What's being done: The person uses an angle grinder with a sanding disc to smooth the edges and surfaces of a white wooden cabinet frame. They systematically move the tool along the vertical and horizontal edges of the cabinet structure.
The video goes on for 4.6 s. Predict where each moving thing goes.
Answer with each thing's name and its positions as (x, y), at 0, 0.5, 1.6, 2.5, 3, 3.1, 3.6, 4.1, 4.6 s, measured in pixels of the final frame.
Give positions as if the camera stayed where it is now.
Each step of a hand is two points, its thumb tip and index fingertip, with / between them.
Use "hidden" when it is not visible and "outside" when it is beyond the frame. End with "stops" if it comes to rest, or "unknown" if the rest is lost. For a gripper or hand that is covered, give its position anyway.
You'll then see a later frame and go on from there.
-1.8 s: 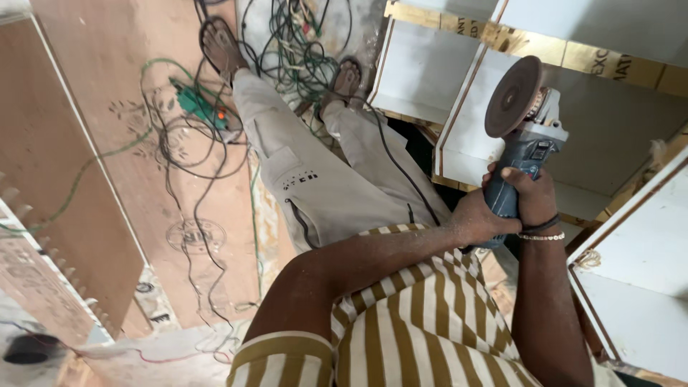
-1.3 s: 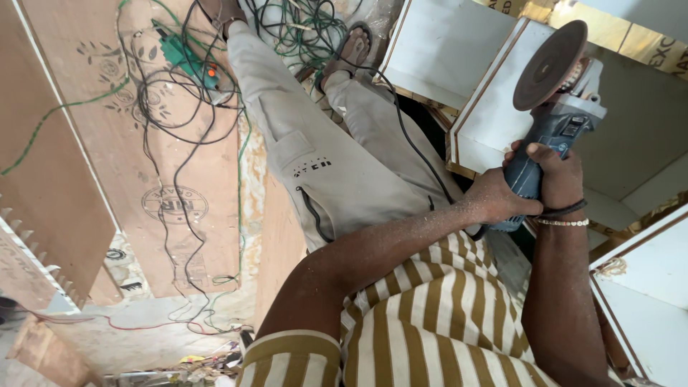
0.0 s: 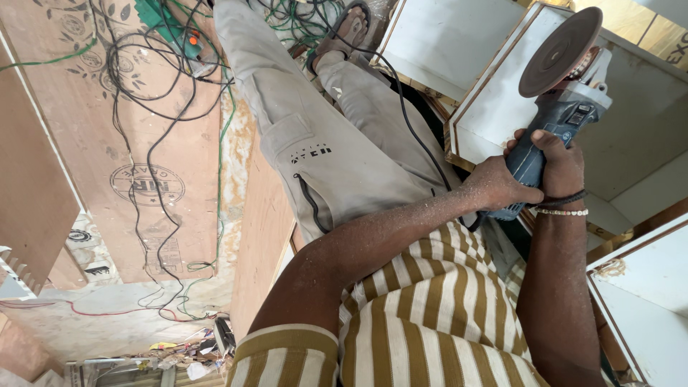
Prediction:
blue angle grinder with sanding disc: (557, 116) (556, 114) (554, 112) (556, 110) (556, 109) (555, 110) (550, 119) (546, 130) (547, 133)
left hand: (538, 204)/(511, 176) (538, 203)/(511, 176) (538, 200)/(512, 167) (537, 198)/(511, 168) (540, 197)/(511, 164) (540, 196)/(512, 163) (535, 201)/(511, 174) (529, 214)/(508, 181) (527, 212)/(509, 188)
right hand: (539, 136)/(534, 130) (540, 133)/(532, 129) (539, 131)/(532, 125) (539, 130)/(535, 123) (539, 129)/(535, 123) (539, 128)/(534, 122) (537, 134)/(529, 131) (536, 149)/(516, 146) (535, 149)/(520, 147)

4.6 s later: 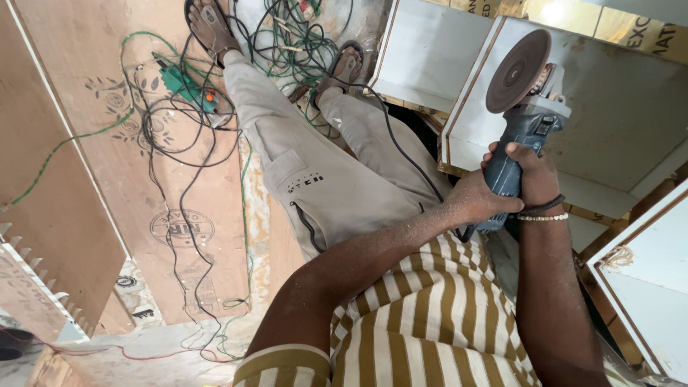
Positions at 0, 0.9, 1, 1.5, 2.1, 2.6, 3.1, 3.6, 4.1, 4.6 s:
blue angle grinder with sanding disc: (523, 129) (494, 141) (486, 143) (462, 116) (450, 104) (451, 99) (452, 95) (451, 96) (451, 97) (445, 109)
left hand: (519, 209)/(502, 188) (490, 210)/(480, 204) (483, 219)/(468, 203) (455, 201)/(423, 169) (446, 182)/(427, 160) (449, 176)/(429, 155) (448, 172)/(431, 152) (448, 173)/(427, 153) (449, 173)/(427, 154) (448, 183)/(429, 164)
right hand: (511, 145)/(500, 146) (505, 156)/(470, 145) (495, 159)/(459, 146) (445, 144)/(428, 135) (424, 127)/(421, 125) (429, 121)/(426, 118) (431, 119)/(426, 118) (433, 119)/(428, 118) (434, 118)/(428, 118) (425, 134)/(421, 133)

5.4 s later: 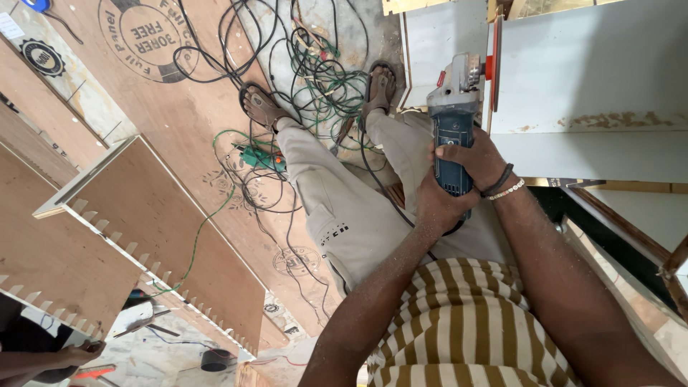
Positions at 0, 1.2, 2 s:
blue angle grinder with sanding disc: (457, 116) (479, 139) (525, 136)
left hand: (478, 193)/(455, 174) (485, 223)/(476, 200) (538, 236)/(525, 193)
right hand: (438, 151)/(438, 141) (461, 173)/(455, 161) (505, 166)/(507, 154)

